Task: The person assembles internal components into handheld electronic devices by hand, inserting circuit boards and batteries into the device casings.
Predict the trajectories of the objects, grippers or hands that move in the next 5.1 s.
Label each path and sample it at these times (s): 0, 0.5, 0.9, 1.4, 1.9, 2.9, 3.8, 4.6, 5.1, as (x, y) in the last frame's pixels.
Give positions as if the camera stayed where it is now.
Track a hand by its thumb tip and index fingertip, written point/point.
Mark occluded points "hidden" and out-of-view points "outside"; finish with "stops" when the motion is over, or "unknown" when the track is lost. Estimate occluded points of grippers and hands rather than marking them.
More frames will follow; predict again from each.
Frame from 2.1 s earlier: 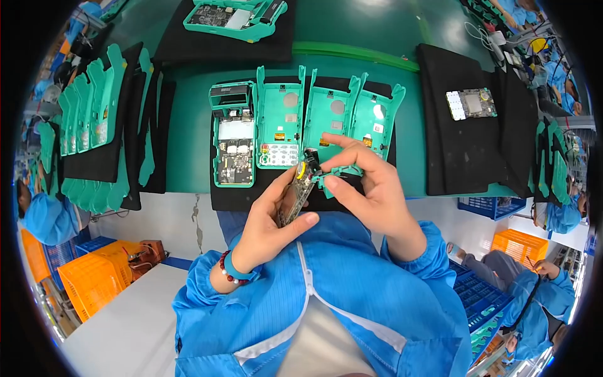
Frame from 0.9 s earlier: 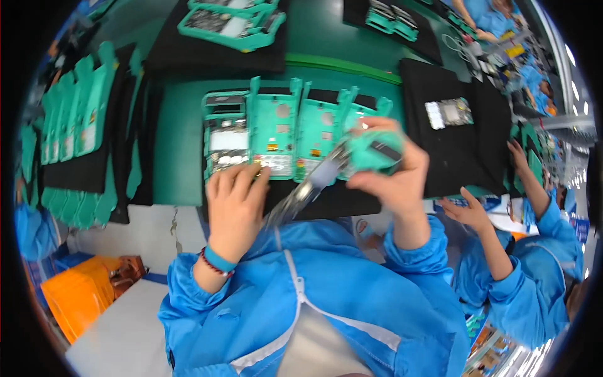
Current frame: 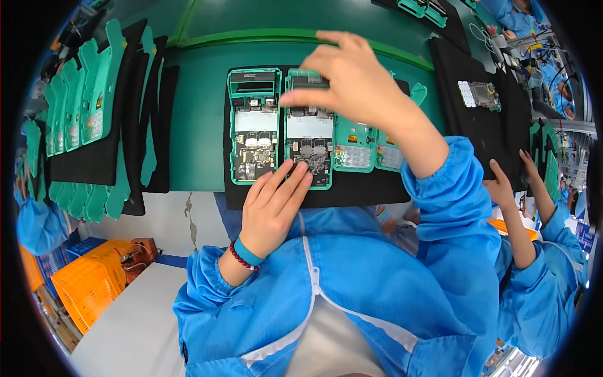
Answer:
circuit board with green printer bracket: (309, 127) (307, 127) (308, 127) (303, 128) (306, 126) hidden (294, 135) (303, 129) (311, 124)
green terminal casing: (309, 130) (313, 133) (312, 131) (310, 132) (310, 130) (300, 171) (298, 137) (305, 131) (311, 126)
circuit board with green printer bracket: (480, 95) (480, 95) (480, 95) (480, 95) (480, 95) (480, 95) (473, 70) (377, 129) (393, 175)
left hand: (288, 197)/(308, 176) (321, 185)/(326, 153) (319, 188)/(325, 153) (312, 190)/(310, 171) (303, 189)/(311, 159) (226, 208)/(265, 175) (291, 202)/(304, 178) (297, 143)/(336, 129) (344, 194)/(328, 128)
right hand: (287, 106)/(310, 68) (290, 98)/(301, 68) (344, 148)/(340, 129) (335, 165)/(327, 155) (331, 173)/(330, 151) (313, 182)/(326, 114) (446, 79)/(447, 80) (347, 182)/(336, 196) (366, 165)/(371, 123)

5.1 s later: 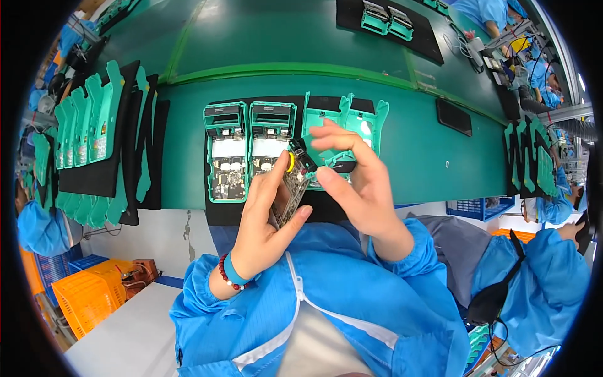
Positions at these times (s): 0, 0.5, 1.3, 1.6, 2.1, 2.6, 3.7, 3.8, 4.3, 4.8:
circuit board with green printer bracket: (297, 181) (303, 194) (306, 208) (300, 216) (299, 210) (299, 201) (307, 206) stops
left hand: (306, 210)/(284, 151) (311, 226)/(294, 169) (296, 229)/(295, 186) (299, 224)/(297, 204) (300, 215)/(297, 198) (294, 207)/(290, 194) (298, 215)/(297, 211) (297, 214)/(297, 209) (298, 215)/(296, 210) (301, 213)/(298, 204)
right hand: (316, 182)/(316, 144) (318, 179)/(320, 172) (318, 212)/(316, 179) (315, 213)/(315, 189) (311, 200)/(316, 167) (307, 211)/(319, 179) (312, 223)/(323, 195) (312, 222)/(324, 194) (313, 222)/(325, 197) (313, 222)/(326, 199)

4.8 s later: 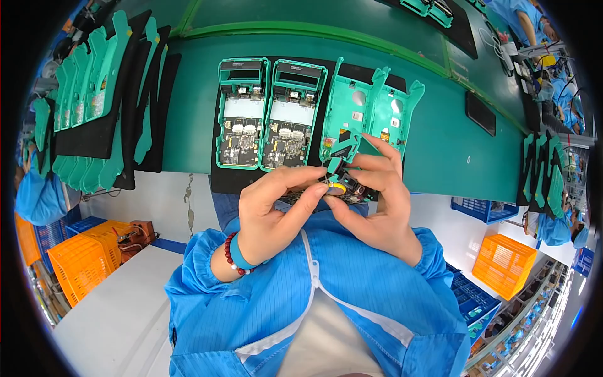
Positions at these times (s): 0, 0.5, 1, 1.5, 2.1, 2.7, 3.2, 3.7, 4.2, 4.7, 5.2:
circuit board with green printer bracket: (336, 184) (346, 172) (386, 188) (360, 126) (350, 119) (345, 145) (348, 135) (350, 125) (352, 116) (332, 99) (332, 99)
green terminal casing: (350, 107) (350, 107) (350, 107) (350, 107) (350, 122) (345, 148) (323, 153) (313, 155) (353, 120) (327, 103) (327, 103)
left hand: (319, 188)/(316, 177) (321, 173)/(328, 160) (350, 170)/(354, 163) (317, 181)/(327, 176) (314, 177)/(337, 163) (323, 201)/(337, 186) (226, 174)/(246, 144) (232, 175)/(255, 152) (328, 172)/(347, 152) (144, 195)/(145, 189) (86, 133)/(95, 128)
right hand: (330, 199)/(349, 176) (338, 190)/(353, 157) (381, 214)/(404, 151) (345, 114)/(375, 88) (327, 92)/(356, 74) (400, 89)/(388, 73) (332, 168)/(363, 100) (331, 164)/(358, 90) (383, 120)/(388, 88) (231, 125)/(228, 99) (185, 61)/(208, 91)

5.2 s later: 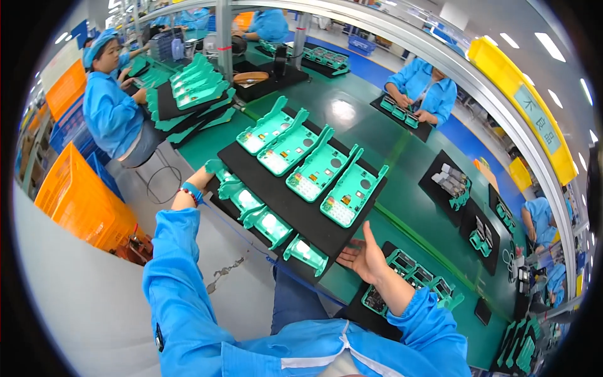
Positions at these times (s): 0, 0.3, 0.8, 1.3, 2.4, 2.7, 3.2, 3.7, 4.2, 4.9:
stack of foam mats with green casings: (297, 188) (293, 186) (292, 207) (315, 162) (360, 113) stops
stack of foam mats with green casings: (191, 97) (191, 97) (191, 97) (191, 97) (176, 102) (178, 107) (166, 107) (238, 141) (291, 172) (277, 165)
left hand: (218, 159)/(225, 164) (210, 173)/(218, 174) (179, 214)/(191, 214) (235, 199)/(244, 194) (166, 140)/(168, 144) (154, 140)/(155, 140) (162, 141)/(164, 140) (235, 197)/(238, 191) (276, 231)/(282, 226) (268, 209)/(271, 209)
right hand: (366, 222)/(344, 240) (368, 214)/(338, 237) (365, 212)/(341, 219) (388, 149)/(369, 154) (394, 209)/(401, 191) unknown

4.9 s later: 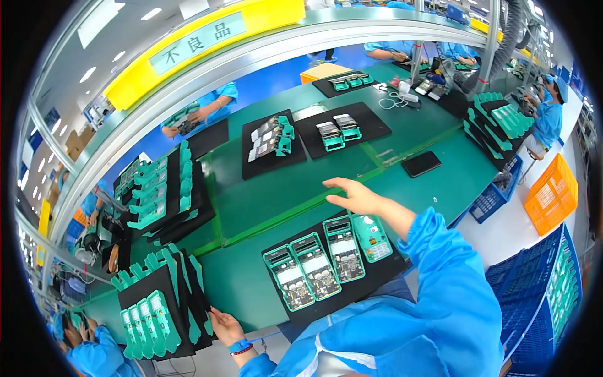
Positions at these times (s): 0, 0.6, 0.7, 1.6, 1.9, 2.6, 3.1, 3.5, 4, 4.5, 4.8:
circuit board with green printer bracket: (348, 128) (348, 128) (348, 128) (348, 128) (347, 128) (366, 138) (419, 178) (421, 179) (344, 283) (357, 280) (355, 282)
black foam mat: (343, 130) (343, 130) (343, 130) (343, 130) (341, 131) (367, 139) (414, 180) stops
circuit board with green printer bracket: (329, 136) (329, 136) (329, 136) (329, 136) (329, 137) (344, 138) (398, 161) stops
left hand: (207, 313)/(209, 310) (211, 321)/(212, 313) (226, 317)/(226, 308) (300, 303)/(271, 294) (299, 305)/(270, 293) (294, 305)/(267, 294) (291, 302)/(268, 291) (293, 311)/(290, 300) (336, 274)/(333, 261) (370, 287)/(348, 260) (373, 292)/(340, 260)
right hand: (328, 200)/(324, 184) (393, 203)/(392, 195) (394, 202)/(393, 195) (359, 145)/(365, 142) (362, 135)/(372, 126) (404, 146)/(409, 152) (446, 208)/(445, 217) (430, 177)/(428, 184) (372, 274)/(357, 265) (362, 280)/(358, 269) (365, 283)/(358, 272)

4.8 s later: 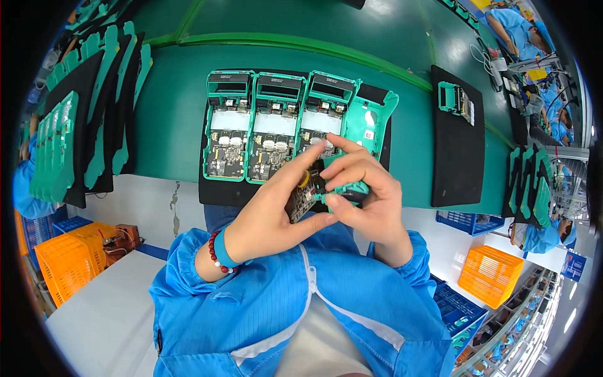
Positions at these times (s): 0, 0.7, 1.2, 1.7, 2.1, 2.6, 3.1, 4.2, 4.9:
circuit board with green printer bracket: (274, 125) (274, 125) (274, 125) (274, 125) (274, 125) (274, 125) (274, 125) (274, 125) (283, 154)
green terminal casing: (274, 128) (274, 128) (274, 128) (274, 128) (274, 128) (274, 128) (274, 128) (274, 128) (283, 158)
circuit board with green printer bracket: (322, 121) (322, 121) (322, 121) (322, 121) (322, 121) (322, 121) (322, 121) (322, 121) (331, 146)
green terminal casing: (322, 123) (322, 123) (322, 123) (322, 123) (322, 123) (322, 123) (322, 123) (322, 123) (331, 149)
circuit board with green printer bracket: (316, 191) (313, 211) (372, 202) (391, 158) (372, 160) (360, 153) hidden (373, 165) (374, 151)
green terminal casing: (367, 123) (367, 123) (367, 123) (367, 123) (367, 123) (366, 156) (351, 162) (381, 168) (375, 153)
green terminal casing with circuit board: (228, 124) (228, 124) (228, 124) (228, 124) (228, 124) (228, 124) (228, 124) (228, 124) (237, 155)
black foam mat: (296, 141) (296, 141) (296, 141) (296, 141) (296, 141) (296, 141) (296, 141) (296, 141) (303, 165)
left hand: (328, 222)/(320, 145) (298, 222)/(315, 201) (353, 202)/(371, 188) (328, 214)/(338, 205) (328, 210)/(337, 204) (338, 217)/(358, 192) (281, 183)/(296, 159) (332, 230)/(356, 213) (223, 167)/(218, 133)
right hand: (328, 203)/(332, 182) (325, 238)/(326, 212) (399, 228)/(412, 180) (401, 159)/(419, 133) (368, 158)/(394, 138) (370, 121)/(370, 108) (386, 195)/(412, 133) (388, 177)/(385, 156) (384, 179)/(390, 150)

